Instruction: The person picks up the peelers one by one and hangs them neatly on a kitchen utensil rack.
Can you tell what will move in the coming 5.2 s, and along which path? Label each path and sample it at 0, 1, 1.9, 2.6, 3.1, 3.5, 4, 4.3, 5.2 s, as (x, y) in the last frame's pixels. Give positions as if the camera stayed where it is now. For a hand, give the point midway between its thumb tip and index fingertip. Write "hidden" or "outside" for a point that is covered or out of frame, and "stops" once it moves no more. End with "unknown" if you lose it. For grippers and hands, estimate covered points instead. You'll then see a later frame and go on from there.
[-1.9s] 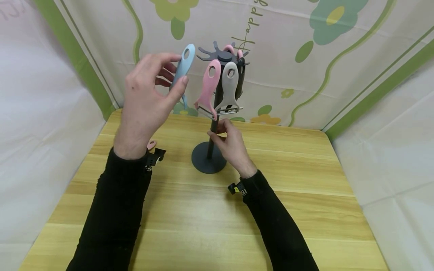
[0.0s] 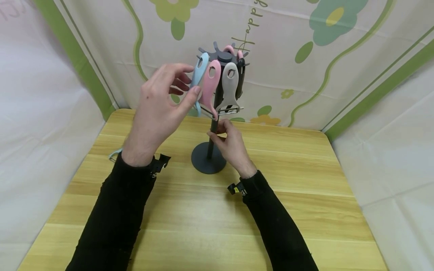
pink peeler: (147, 149) (147, 149) (147, 149) (147, 149) (147, 149) (149, 147) (148, 144) (149, 138) (158, 114)
left hand: (194, 78) (167, 94) (160, 114) (156, 134) (150, 142) (147, 146) (146, 145) (145, 140) (163, 114)

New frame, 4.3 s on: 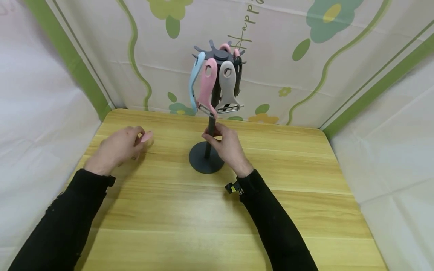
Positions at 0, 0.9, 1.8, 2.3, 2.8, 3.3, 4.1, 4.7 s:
pink peeler: (142, 141) (154, 117) (167, 95) (173, 82) (177, 71) (179, 60) (182, 57) (188, 64)
left hand: (142, 141) (159, 114) (170, 90) (177, 77) (181, 66) (183, 55) (184, 52) (190, 61)

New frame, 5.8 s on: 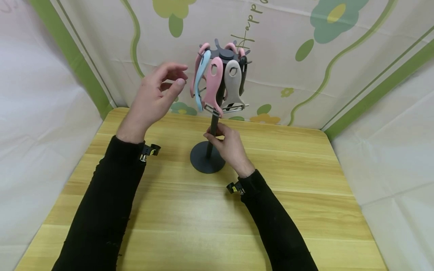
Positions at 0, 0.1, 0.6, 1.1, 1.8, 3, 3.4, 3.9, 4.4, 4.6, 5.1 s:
light blue peeler: (128, 146) (128, 146) (128, 146) (128, 146) (128, 146) (125, 146) (126, 146) (130, 134) (135, 123) (138, 119) (145, 113)
left hand: (186, 73) (183, 76) (167, 90) (150, 101) (136, 117) (123, 147) (125, 147) (129, 133) (136, 119) (139, 115) (147, 108)

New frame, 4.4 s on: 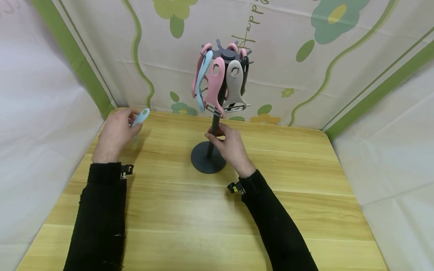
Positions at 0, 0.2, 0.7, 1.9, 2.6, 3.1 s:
light blue peeler: (137, 123) (140, 119) (148, 113) (178, 93) (189, 76) (194, 66)
left hand: (138, 119) (140, 116) (148, 109) (178, 89) (188, 72) (195, 61)

